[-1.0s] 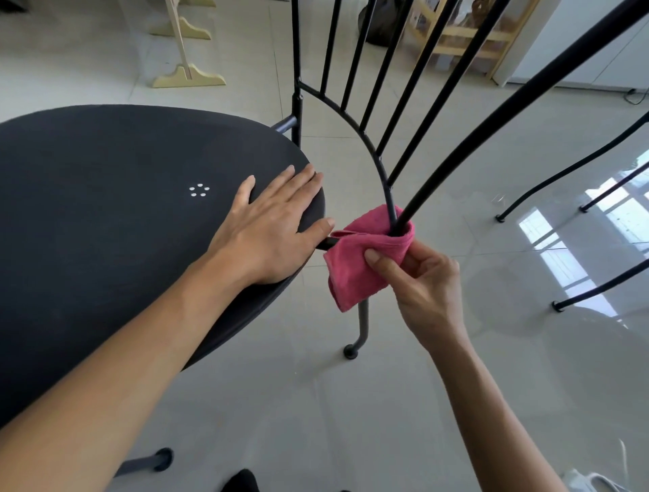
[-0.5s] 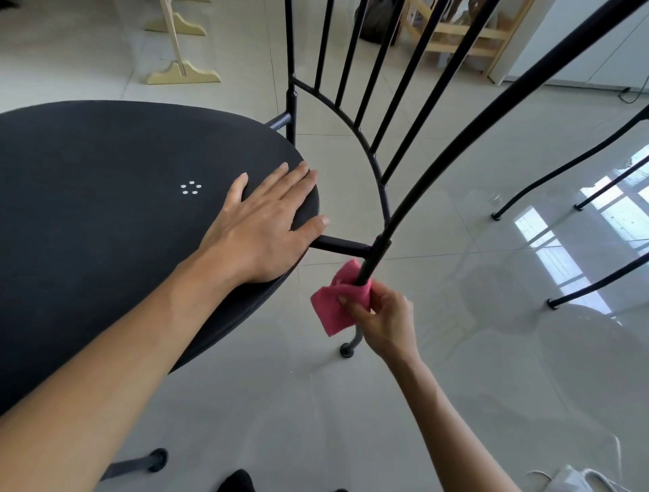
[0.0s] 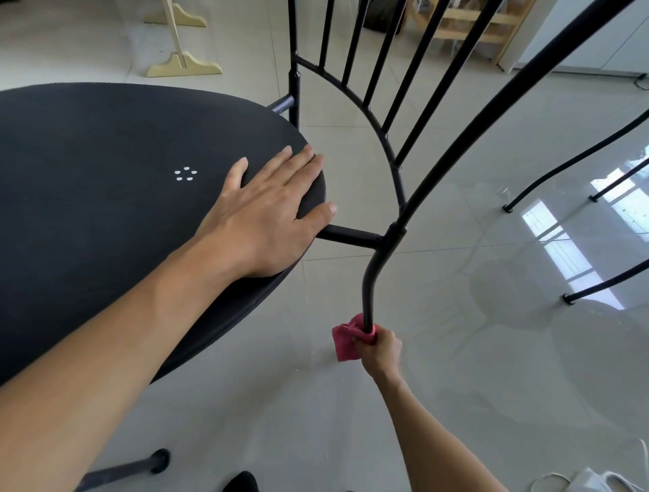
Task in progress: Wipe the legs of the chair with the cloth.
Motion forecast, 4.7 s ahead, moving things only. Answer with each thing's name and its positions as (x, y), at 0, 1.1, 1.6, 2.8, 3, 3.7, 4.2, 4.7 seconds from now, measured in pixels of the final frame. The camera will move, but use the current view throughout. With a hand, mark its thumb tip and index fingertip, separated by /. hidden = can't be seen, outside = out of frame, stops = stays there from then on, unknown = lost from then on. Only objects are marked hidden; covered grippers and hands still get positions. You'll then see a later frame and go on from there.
pink cloth: (349, 338) (365, 322) (324, 375) outside outside outside outside outside
left hand: (331, 198)/(322, 147) (322, 203)/(311, 155) (177, 262)/(175, 200) outside/(11, 206) outside/(12, 205) (3, 279)/(15, 207) (3, 279)/(15, 207) outside/(11, 208)
right hand: (355, 336)/(353, 335) (389, 336)/(374, 300) (347, 390)/(331, 355) outside outside outside/(76, 485) (105, 488)/(87, 482) outside

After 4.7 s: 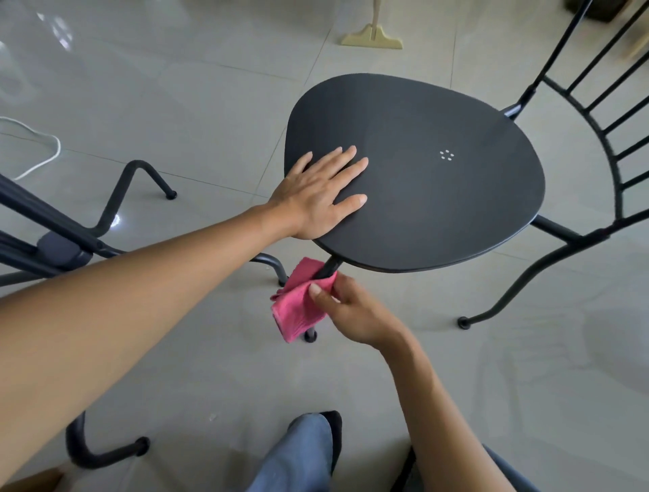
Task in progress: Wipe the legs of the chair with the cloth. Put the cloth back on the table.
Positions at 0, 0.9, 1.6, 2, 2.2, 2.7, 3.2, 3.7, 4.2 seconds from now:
pink cloth: (300, 301) (290, 300) (298, 336) (306, 342) (321, 335) (379, 327) (574, 111) hidden hidden
left hand: (360, 193)/(363, 156) (361, 193)/(361, 154) (362, 193)/(363, 154) (362, 196)/(364, 157) (361, 196)/(361, 156) (365, 216)/(359, 198) (587, 10)/(558, 5) unknown
right hand: (310, 284)/(307, 292) (299, 287)/(296, 294) (306, 332)/(300, 327) (312, 330)/(307, 328) (329, 327)/(322, 328) (389, 312)/(386, 311) (581, 91)/(590, 61) unknown

